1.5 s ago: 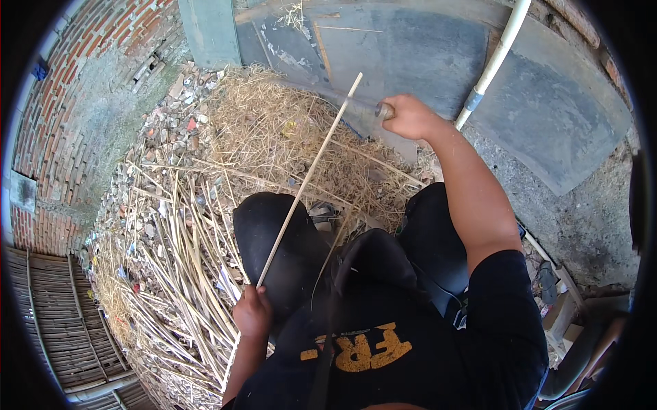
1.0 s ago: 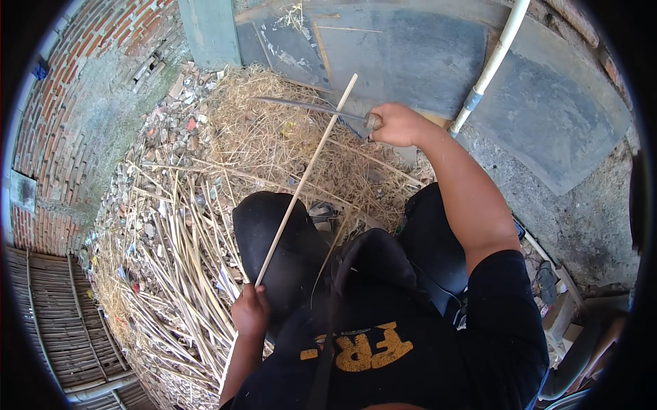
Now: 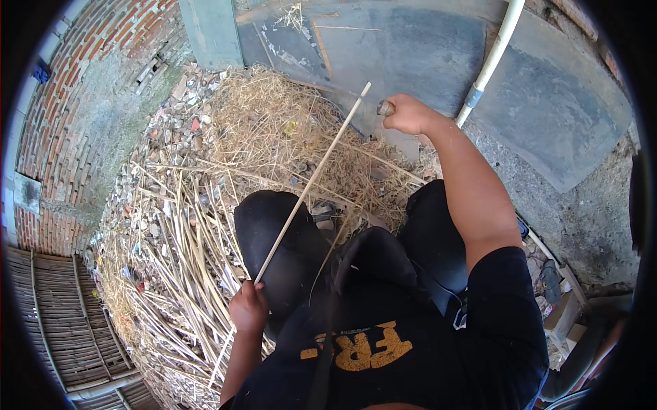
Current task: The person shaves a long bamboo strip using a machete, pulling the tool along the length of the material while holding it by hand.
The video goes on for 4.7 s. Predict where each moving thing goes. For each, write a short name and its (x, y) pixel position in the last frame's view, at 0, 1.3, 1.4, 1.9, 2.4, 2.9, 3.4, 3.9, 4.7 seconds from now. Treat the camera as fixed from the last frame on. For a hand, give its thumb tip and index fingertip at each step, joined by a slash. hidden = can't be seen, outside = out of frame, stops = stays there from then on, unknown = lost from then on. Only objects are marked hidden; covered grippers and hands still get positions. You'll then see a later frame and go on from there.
machete with wooden handle: (339, 93) (310, 164) (316, 136) (313, 147) (328, 115) (331, 103) (334, 102) (339, 94) (326, 113)
right hand: (385, 125)/(382, 117) (375, 156)/(374, 146) (378, 143)/(376, 137) (379, 150)/(371, 138) (385, 141)/(386, 133) (390, 128)/(388, 123) (392, 126)/(389, 120) (394, 119)/(392, 112) (391, 128)/(387, 120)

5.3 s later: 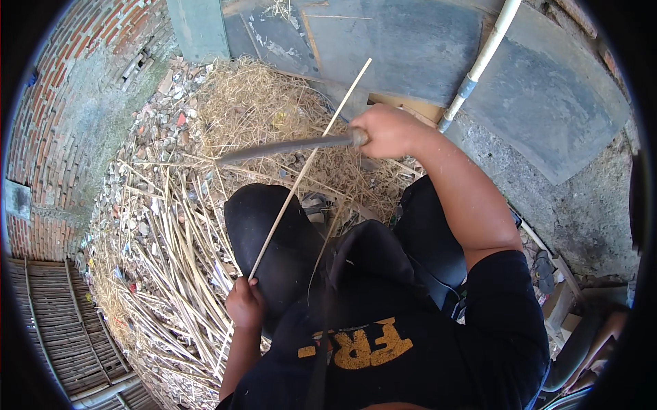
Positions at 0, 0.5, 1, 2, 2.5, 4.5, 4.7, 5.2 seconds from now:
machete with wooden handle: (298, 145) (304, 138) (298, 158) (304, 131) (309, 117) (311, 106) (330, 80) (319, 92)
right hand: (369, 145)/(366, 139) (376, 140)/(372, 135) (369, 149)/(363, 144) (372, 136)/(369, 130) (373, 130)/(371, 123) (374, 127)/(366, 116) (384, 109)/(375, 101) (376, 117)/(375, 116)

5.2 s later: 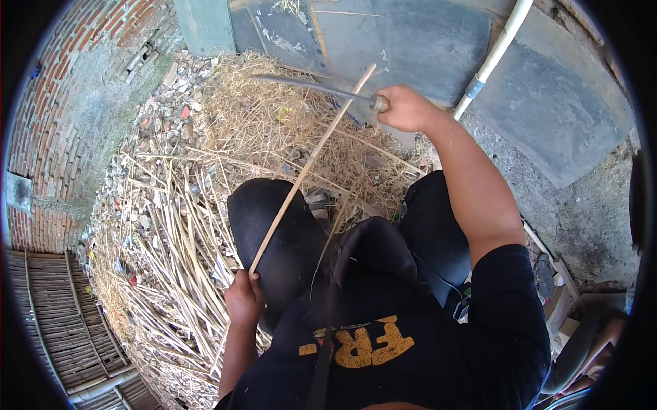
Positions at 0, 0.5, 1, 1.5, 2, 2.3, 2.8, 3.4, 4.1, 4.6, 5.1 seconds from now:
machete with wooden handle: (324, 88) (320, 92) (316, 101) (314, 103) (317, 100) (331, 85) (307, 118) (305, 125) (298, 135) (300, 137) (311, 115)
right hand: (381, 115)/(380, 114) (376, 119)/(375, 117) (374, 124)/(373, 119) (376, 126)/(375, 121) (376, 126)/(373, 119) (380, 122)/(379, 117) (374, 129)/(370, 122) (370, 137)/(364, 128) (371, 139)/(364, 132) (369, 135)/(368, 132) (373, 127)/(371, 124)

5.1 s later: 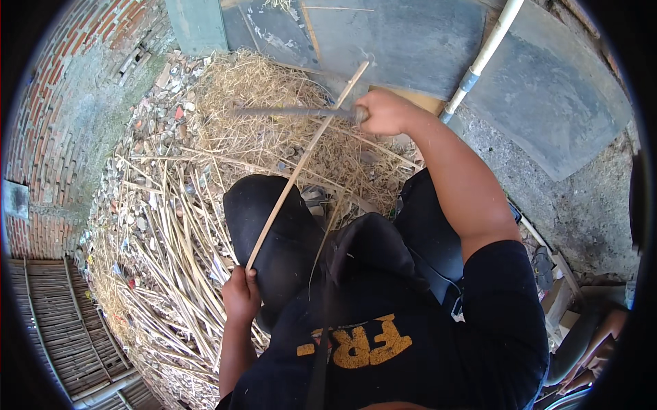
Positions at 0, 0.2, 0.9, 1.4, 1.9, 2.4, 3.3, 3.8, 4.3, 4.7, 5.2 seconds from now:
machete with wooden handle: (303, 112) (307, 95) (302, 108) (310, 95) (311, 89) (306, 101) (303, 100) (323, 79) (324, 74) (313, 90) (302, 111)
right hand: (365, 122)/(363, 119) (368, 118)/(367, 113) (365, 119)/(364, 118) (371, 115)/(369, 109) (368, 117)/(367, 112) (367, 122)/(363, 116) (363, 123)/(360, 116) (374, 112)/(373, 106) (376, 105)/(376, 102) (372, 113)/(367, 109) (373, 116)/(369, 114)

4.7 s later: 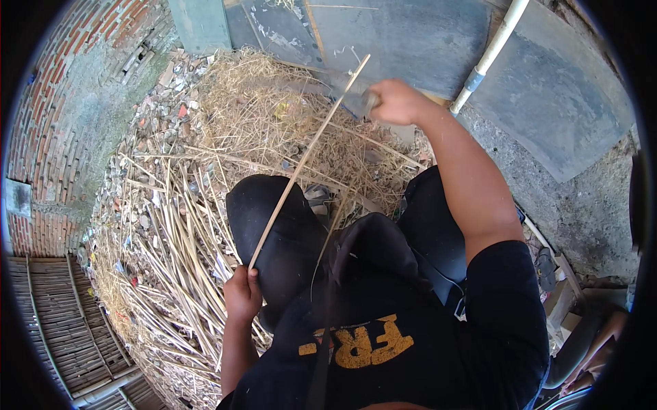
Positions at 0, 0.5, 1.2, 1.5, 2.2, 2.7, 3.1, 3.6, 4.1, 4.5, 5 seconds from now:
machete with wooden handle: (318, 88) (307, 109) (340, 65) (300, 114) (310, 98) (304, 114) (334, 65) (321, 82) (319, 79) (322, 82) (321, 72)
right hand: (377, 112)/(373, 107) (378, 115)/(375, 113) (389, 99)/(383, 91) (371, 123)/(370, 114) (378, 112)/(375, 104) (370, 122)/(365, 108) (387, 102)/(383, 93) (384, 107)/(382, 97) (377, 111)/(373, 98) (382, 110)/(378, 99) (375, 108)/(371, 98)

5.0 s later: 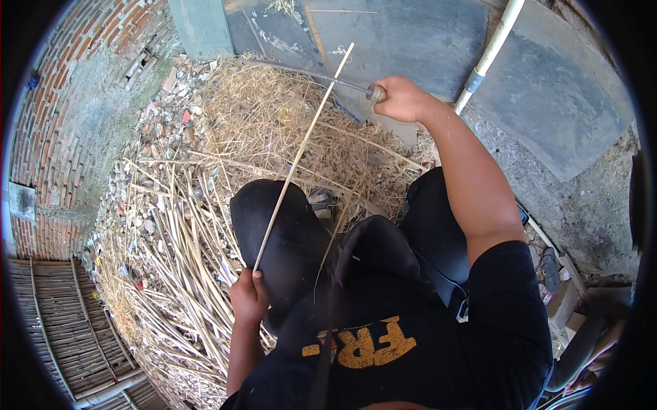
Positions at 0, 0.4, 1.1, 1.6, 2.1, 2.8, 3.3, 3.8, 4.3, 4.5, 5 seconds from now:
long thin bamboo strip: (293, 170) (291, 172) (291, 177) (294, 174) (296, 175) (288, 175) (266, 172) (267, 166) (279, 163) (282, 167) (293, 175)
machete with wooden handle: (322, 77) (305, 102) (287, 143) (297, 121) (312, 101) (381, 23) (291, 89) (282, 138) (292, 146) (294, 148) (302, 154)
left hand: (257, 270)/(254, 281) (257, 270)/(254, 282) (255, 272)/(252, 283) (256, 269)/(252, 279) (256, 271)/(251, 281) (247, 271)/(253, 280) (253, 278)/(251, 287) (242, 279)/(248, 284) (246, 276)/(256, 287) (251, 277)/(258, 289) (254, 271)/(253, 285)
right hand: (376, 112)/(372, 102) (370, 123)/(364, 117) (360, 133)/(357, 130) (370, 127)/(365, 122) (382, 109)/(375, 103) (400, 73)/(410, 73) (357, 119)/(361, 103) (352, 143)/(349, 128) (358, 145)/(355, 131) (360, 147)/(357, 135) (362, 151)/(359, 138)

